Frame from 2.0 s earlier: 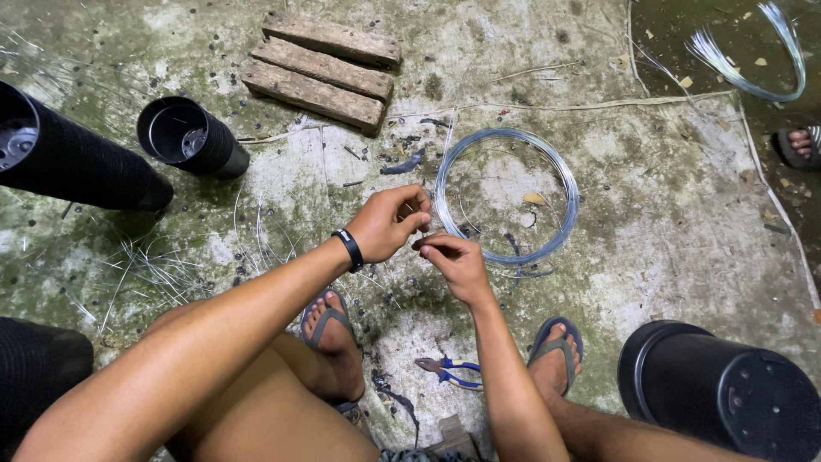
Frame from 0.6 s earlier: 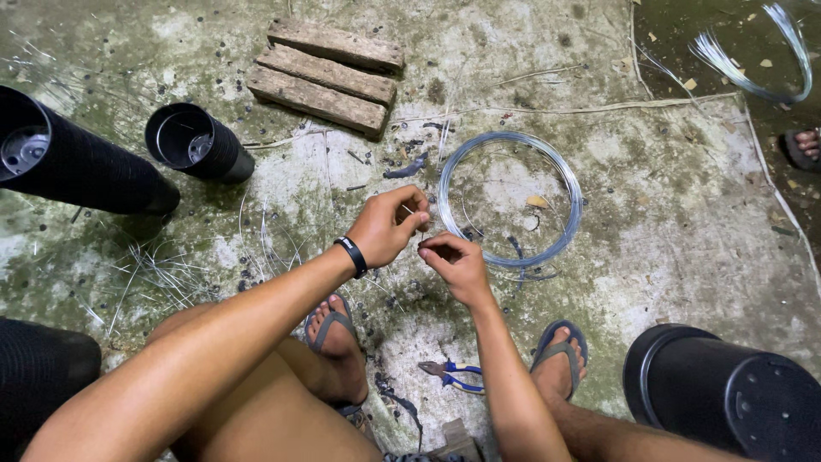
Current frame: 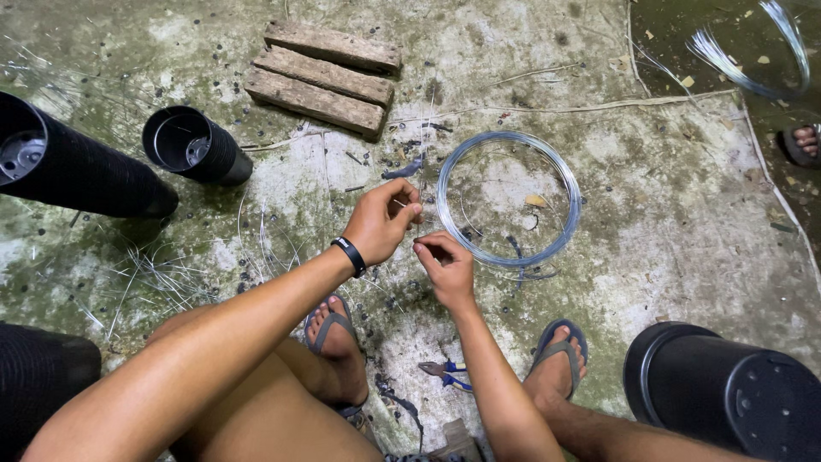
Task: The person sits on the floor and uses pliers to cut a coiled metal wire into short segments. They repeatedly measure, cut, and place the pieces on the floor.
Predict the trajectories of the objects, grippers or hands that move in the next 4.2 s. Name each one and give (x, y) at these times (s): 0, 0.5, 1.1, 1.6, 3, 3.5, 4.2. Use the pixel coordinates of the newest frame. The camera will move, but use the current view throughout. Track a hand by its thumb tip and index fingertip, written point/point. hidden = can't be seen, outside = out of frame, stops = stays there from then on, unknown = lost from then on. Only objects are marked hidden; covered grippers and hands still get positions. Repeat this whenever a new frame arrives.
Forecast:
blue-handled pliers: (446, 373) (446, 373) (446, 373) (446, 373) (446, 373) (446, 365) (414, 321)
short thin wire piece: (418, 218) (417, 221) (417, 229) (415, 266) (392, 269) stops
left hand: (417, 206)/(414, 203) (419, 213)/(411, 209) (416, 220)/(418, 201) (400, 267)/(395, 267) (392, 278)/(378, 275) (386, 272)/(381, 274) (387, 269)/(382, 273)
right hand: (417, 248)/(416, 242) (417, 253)/(416, 251) (417, 252)/(415, 250) (411, 277)/(410, 273) (393, 284)/(396, 284) (458, 393)/(464, 355) (415, 338)/(405, 332)

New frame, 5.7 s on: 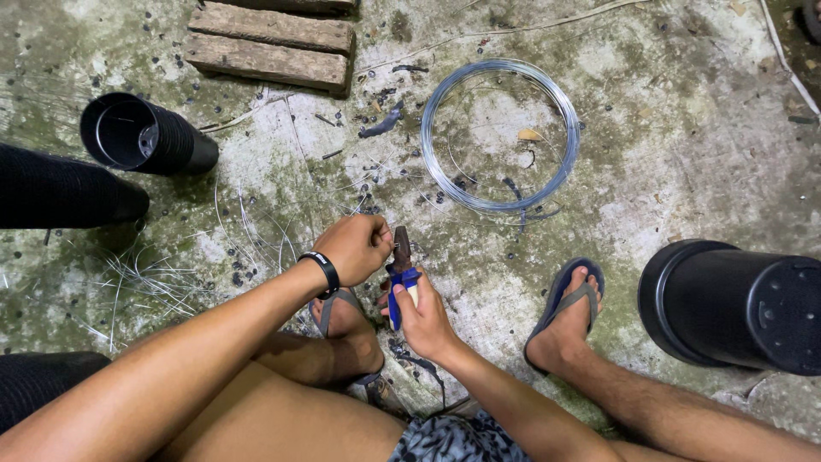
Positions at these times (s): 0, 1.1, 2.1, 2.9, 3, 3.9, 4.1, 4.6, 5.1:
blue-handled pliers: (403, 272) (405, 270) (425, 245) (425, 248) (426, 249) (434, 245) (431, 273) (461, 307) (464, 310)
left hand: (390, 238)/(382, 242) (389, 244)/(385, 244) (260, 245)/(284, 237) (406, 230)/(403, 203) (417, 208)/(420, 188) (419, 192)/(435, 211) (404, 183)/(418, 206) (411, 199)/(404, 217) (406, 218)/(395, 233)
right hand: (398, 286)/(395, 282) (401, 278)/(397, 285) (425, 249)/(416, 257) (423, 255)/(412, 263) (423, 254)/(414, 263) (432, 248)/(424, 259) (431, 284)/(418, 281) (464, 326)/(468, 306) (530, 238)/(535, 218)

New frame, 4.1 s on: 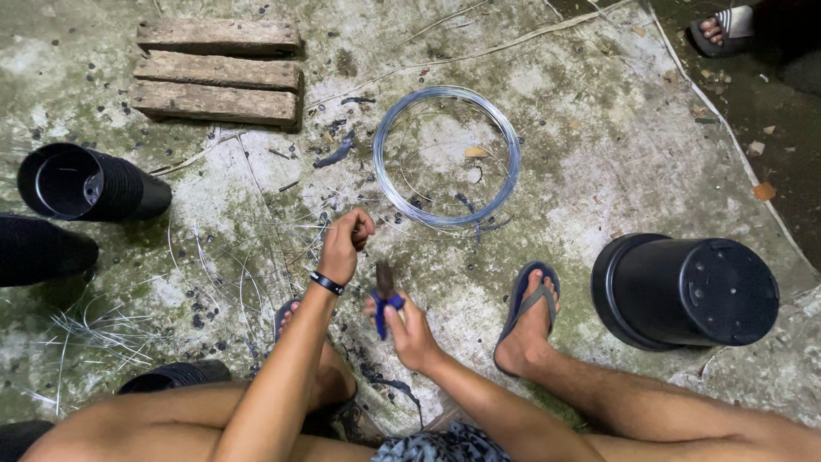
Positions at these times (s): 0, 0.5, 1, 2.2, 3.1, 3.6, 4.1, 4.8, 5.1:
blue-handled pliers: (386, 296) (422, 326) stops
long curved wire strand: hidden hidden (482, 243) (521, 211) (523, 207) (520, 210) (521, 225) (480, 278) (492, 280)
left hand: (353, 213)/(369, 234) (361, 228)/(356, 245) (358, 246)/(349, 262) (373, 291)/(364, 293) (358, 291)/(355, 289) (353, 281)/(350, 280) (356, 279)/(355, 276) (466, 281)/(470, 281) (468, 289)/(473, 287)
right hand: (388, 307)/(376, 305) (428, 344)/(429, 324) (480, 253)/(482, 234) (526, 212)/(529, 209) (522, 211)/(526, 211) (519, 213)/(524, 217) (521, 226)/(529, 228) (499, 259)/(494, 261) (516, 229)/(511, 234)

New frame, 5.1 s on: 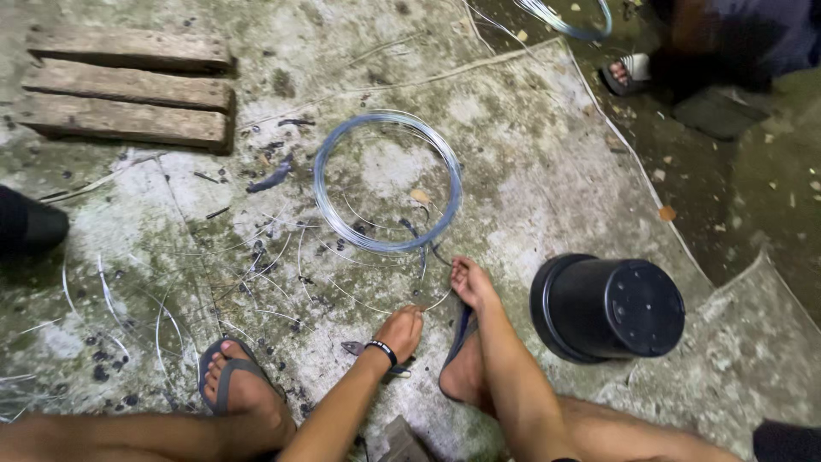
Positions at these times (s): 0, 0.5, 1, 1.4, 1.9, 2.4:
long curved wire strand: (440, 302) (463, 300) (481, 303) (477, 288) (514, 305) (510, 298)
left hand: (420, 312)/(424, 310) (435, 313)/(432, 315) (439, 318)/(436, 317) (433, 331)/(431, 330) (428, 337)/(427, 336) (411, 336)/(411, 337)
right hand: (459, 252)/(454, 257) (465, 228)/(464, 232) (502, 229)/(498, 232) (468, 211)/(465, 215) (502, 206)/(500, 208) (552, 195)/(551, 200)

